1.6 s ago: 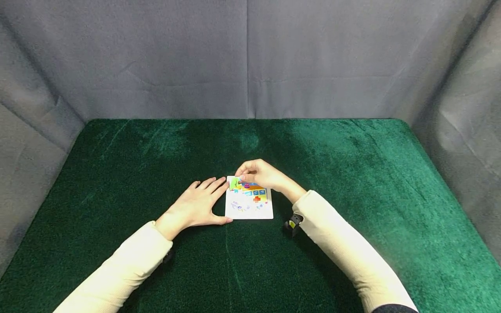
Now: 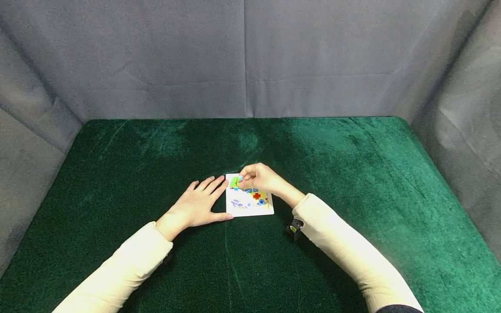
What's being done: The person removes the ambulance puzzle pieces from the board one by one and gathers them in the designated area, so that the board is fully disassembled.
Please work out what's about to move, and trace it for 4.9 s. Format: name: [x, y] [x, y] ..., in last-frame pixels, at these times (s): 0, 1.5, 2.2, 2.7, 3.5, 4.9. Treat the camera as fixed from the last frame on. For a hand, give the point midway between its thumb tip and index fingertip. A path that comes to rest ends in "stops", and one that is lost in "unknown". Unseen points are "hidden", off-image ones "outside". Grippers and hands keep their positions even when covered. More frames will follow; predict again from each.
green corner puzzle piece with tree: [236, 183] [275, 162] [294, 174] stops
right hand: [241, 183] [278, 166] [296, 171] [294, 171] [274, 171] [246, 181]

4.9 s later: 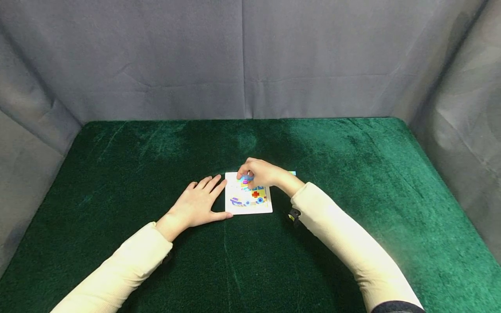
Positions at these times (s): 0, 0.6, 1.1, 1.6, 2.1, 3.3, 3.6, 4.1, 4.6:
puzzle piece with purple siren: [246, 181] [247, 180] [247, 179] [247, 179] [247, 179] [247, 177] [247, 176] [258, 166] [289, 162]
right hand: [245, 181] [245, 179] [247, 178] [247, 178] [248, 178] [250, 172] [251, 172] [261, 162] [291, 159]

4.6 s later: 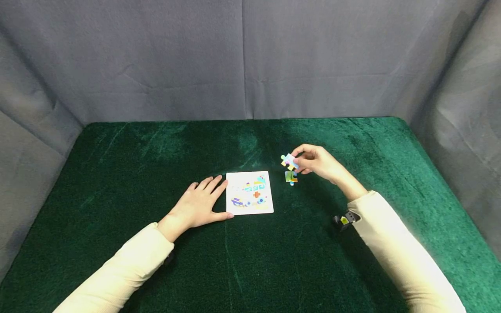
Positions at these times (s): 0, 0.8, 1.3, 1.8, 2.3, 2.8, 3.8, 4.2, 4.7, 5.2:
puzzle piece with purple siren: [290, 162] [304, 170] [308, 174] stops
right hand: [292, 159] [306, 168] [309, 169] [312, 169] [313, 167] [317, 164] [263, 177] [260, 179] stops

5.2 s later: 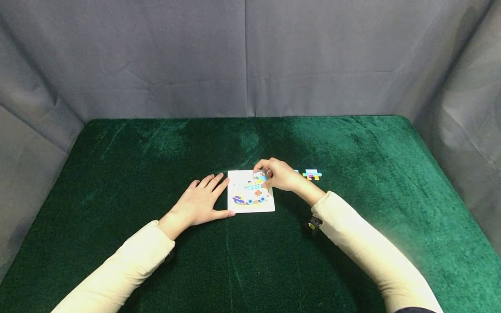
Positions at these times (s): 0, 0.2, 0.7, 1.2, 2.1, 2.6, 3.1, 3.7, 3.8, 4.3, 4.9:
blue and yellow corner puzzle piece: [261, 177] [261, 177] [263, 174] [279, 164] [321, 169] [329, 172] stops
right hand: [259, 177] [260, 177] [265, 170] [282, 162] [321, 163] [328, 166] [329, 168] [311, 164] [297, 167] [248, 184] [241, 189]

